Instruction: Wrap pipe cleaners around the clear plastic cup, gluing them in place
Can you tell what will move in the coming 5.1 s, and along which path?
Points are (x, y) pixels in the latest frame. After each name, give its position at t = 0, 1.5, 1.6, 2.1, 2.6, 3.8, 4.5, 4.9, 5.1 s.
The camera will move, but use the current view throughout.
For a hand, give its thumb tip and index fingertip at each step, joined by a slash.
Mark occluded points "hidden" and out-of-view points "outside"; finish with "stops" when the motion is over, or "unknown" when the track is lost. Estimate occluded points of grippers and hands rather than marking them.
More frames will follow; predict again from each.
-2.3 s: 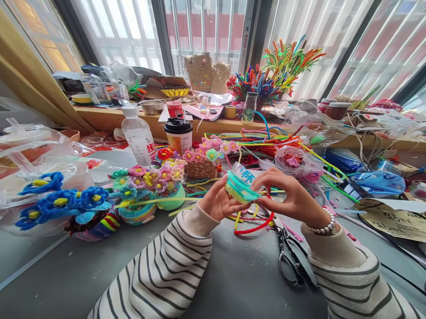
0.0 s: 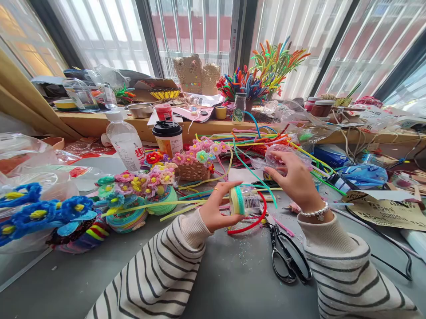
clear plastic cup wrapped with pipe cleaners: (244, 200) (233, 192) (234, 193) (220, 174) (217, 174) (220, 175) (222, 175) (228, 177) (229, 177)
pink hot glue gun: (321, 215) (321, 215) (321, 215) (321, 215) (321, 215) (321, 215) (316, 213) (314, 212) (313, 209)
left hand: (245, 219)/(243, 183) (239, 205)/(234, 178) (239, 206)/(237, 179) (212, 176)/(215, 170) (206, 171)/(214, 168) (212, 176)/(215, 175) (216, 178)/(219, 179) (221, 184)/(220, 185) (224, 189)/(220, 191)
right hand: (266, 168)/(268, 154) (242, 187)/(238, 185) (245, 184)/(240, 182) (266, 169)/(264, 172) (267, 175)/(261, 174) (250, 178)/(249, 177) (276, 177)/(268, 175) (320, 215)/(329, 217) (309, 218)/(317, 220)

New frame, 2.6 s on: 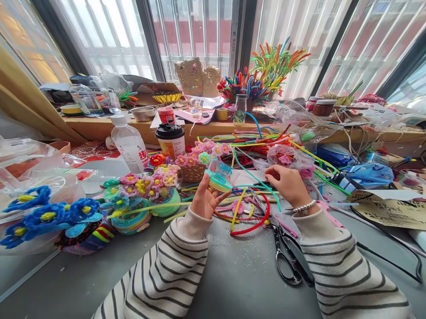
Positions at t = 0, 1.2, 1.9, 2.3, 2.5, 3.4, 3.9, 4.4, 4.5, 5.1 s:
clear plastic cup wrapped with pipe cleaners: (220, 175) (222, 176) (225, 176) (231, 178) (231, 178) (233, 182) (234, 184) stops
pink hot glue gun: (327, 213) (327, 213) (321, 212) (319, 212) (317, 210) (304, 180) (295, 185) stops
left hand: (209, 172)/(216, 170) (215, 177)/(217, 177) (219, 179)/(222, 180) (223, 185)/(223, 186) (227, 190)/(223, 192) (236, 196)/(234, 184) (240, 199)/(237, 185) stops
right hand: (269, 176)/(264, 174) (252, 179)/(252, 178) (279, 178)/(271, 176) (325, 216)/(333, 217) (314, 219)/(321, 220) (291, 192)/(308, 182) (281, 199)/(301, 188) (282, 200)/(301, 190) (282, 201)/(301, 190) (285, 201)/(305, 192)

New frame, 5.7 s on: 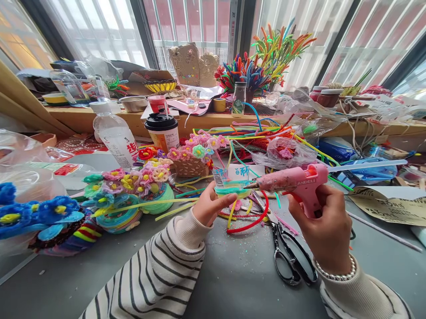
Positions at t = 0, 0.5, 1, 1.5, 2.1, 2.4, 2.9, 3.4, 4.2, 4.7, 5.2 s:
clear plastic cup wrapped with pipe cleaners: (232, 178) (231, 179) (231, 179) (231, 178) (231, 177) (231, 178) (230, 177) (231, 177) (231, 177) (226, 172) (223, 172)
pink hot glue gun: (302, 181) (304, 180) (305, 181) (306, 180) (307, 180) (307, 180) (306, 179) (306, 179) (304, 177) (325, 198) (328, 211)
right hand: (288, 198)/(309, 189) (290, 197)/(311, 188) (291, 197)/(314, 189) (292, 197)/(314, 189) (293, 196)/(314, 188) (294, 195)/(314, 187) (295, 196)/(314, 186) (296, 196)/(314, 186) (288, 191)/(312, 184) (323, 207)/(328, 204) (302, 197)/(297, 184)

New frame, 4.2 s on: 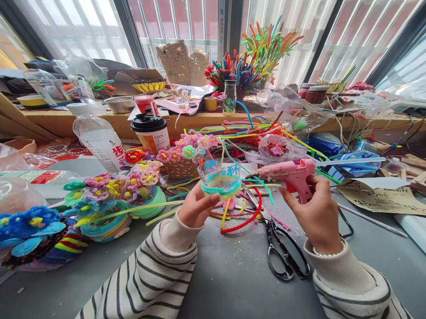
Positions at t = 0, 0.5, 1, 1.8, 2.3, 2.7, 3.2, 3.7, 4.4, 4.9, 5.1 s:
clear plastic cup wrapped with pipe cleaners: (221, 177) (217, 172) (213, 172) (217, 174) (229, 180) (233, 185) (234, 187) (233, 190) stops
teal pipe cleaner: (247, 172) (247, 172) (247, 172) (415, 288) (301, 273) (290, 277) (284, 271) (283, 271) (283, 272) stops
pink hot glue gun: (294, 174) (315, 192) (318, 204) stops
left hand: (221, 194)/(223, 174) (210, 185)/(218, 168) (208, 184)/(215, 171) (209, 183)/(214, 171) (220, 186)/(228, 184) (227, 189)/(228, 189) (230, 189)/(229, 189) (231, 188)/(226, 187) stops
right hand: (279, 188)/(302, 179) (313, 201)/(319, 198) (294, 193)/(288, 180) (381, 180)/(379, 169) (264, 199)/(260, 198) (259, 204)/(256, 203) (257, 207)/(253, 205) (256, 207)/(251, 205) (254, 208)/(250, 207) (254, 209)/(248, 209) (251, 211)/(246, 209)

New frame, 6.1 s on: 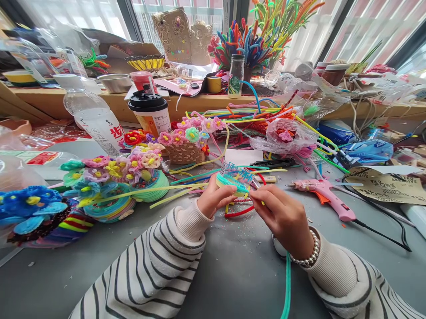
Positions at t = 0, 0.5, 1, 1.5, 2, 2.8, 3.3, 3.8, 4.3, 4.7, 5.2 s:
teal pipe cleaner: (288, 260) (288, 259) (288, 260) (288, 260) (288, 260) (290, 258) (296, 251) (297, 249) (297, 249) (302, 249) (304, 248)
left hand: (236, 186)/(229, 174) (235, 186)/(228, 174) (234, 185)/(231, 174) (233, 184)/(232, 173) (233, 185)/(231, 175) (231, 186)/(234, 177) (227, 183)/(239, 177) (226, 185)/(242, 177) (226, 184)/(247, 180) (225, 186)/(251, 180) (223, 185)/(253, 180)
right hand: (256, 198)/(250, 197) (254, 199)/(249, 198) (254, 199)/(249, 197) (254, 199)/(249, 197) (253, 199)/(249, 197) (256, 199)/(253, 193) (263, 195)/(259, 190) (265, 196)/(258, 192) (266, 196)/(259, 193) (269, 198)/(261, 196) (268, 199)/(268, 194)

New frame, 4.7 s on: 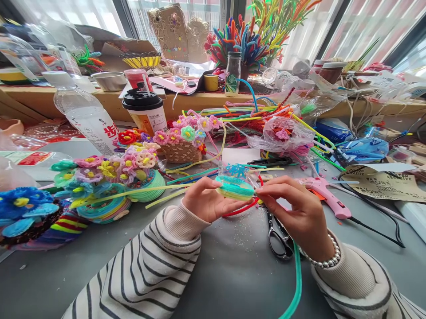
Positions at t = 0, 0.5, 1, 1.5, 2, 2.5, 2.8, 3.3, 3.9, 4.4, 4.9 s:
clear plastic cup wrapped with pipe cleaners: (236, 180) (238, 180) (239, 184) (240, 186) (241, 190) (241, 190) (241, 190) (242, 187) (255, 171) (267, 163) (266, 163)
teal pipe cleaner: (297, 248) (299, 247) (299, 247) (303, 245) (302, 245) (301, 245) (301, 245) (304, 244) (307, 236) (308, 230) (309, 228)
left hand: (221, 186)/(247, 179) (219, 185)/(249, 179) (216, 189)/(249, 181) (218, 193)/(251, 182) (221, 196)/(252, 187) (220, 192)/(253, 187) (217, 185)/(252, 186) (216, 166)/(253, 185) (211, 171)/(215, 168) (218, 177)/(221, 175) (223, 176)/(215, 186)
right hand: (265, 198)/(257, 196) (264, 198)/(264, 194) (268, 200)/(264, 198) (268, 203)/(274, 170) (266, 204)/(259, 178) (268, 206)/(263, 181) (268, 205)/(264, 182) (264, 205)/(267, 193) (272, 194)/(277, 185) (279, 183)/(284, 176) (278, 182)/(283, 177)

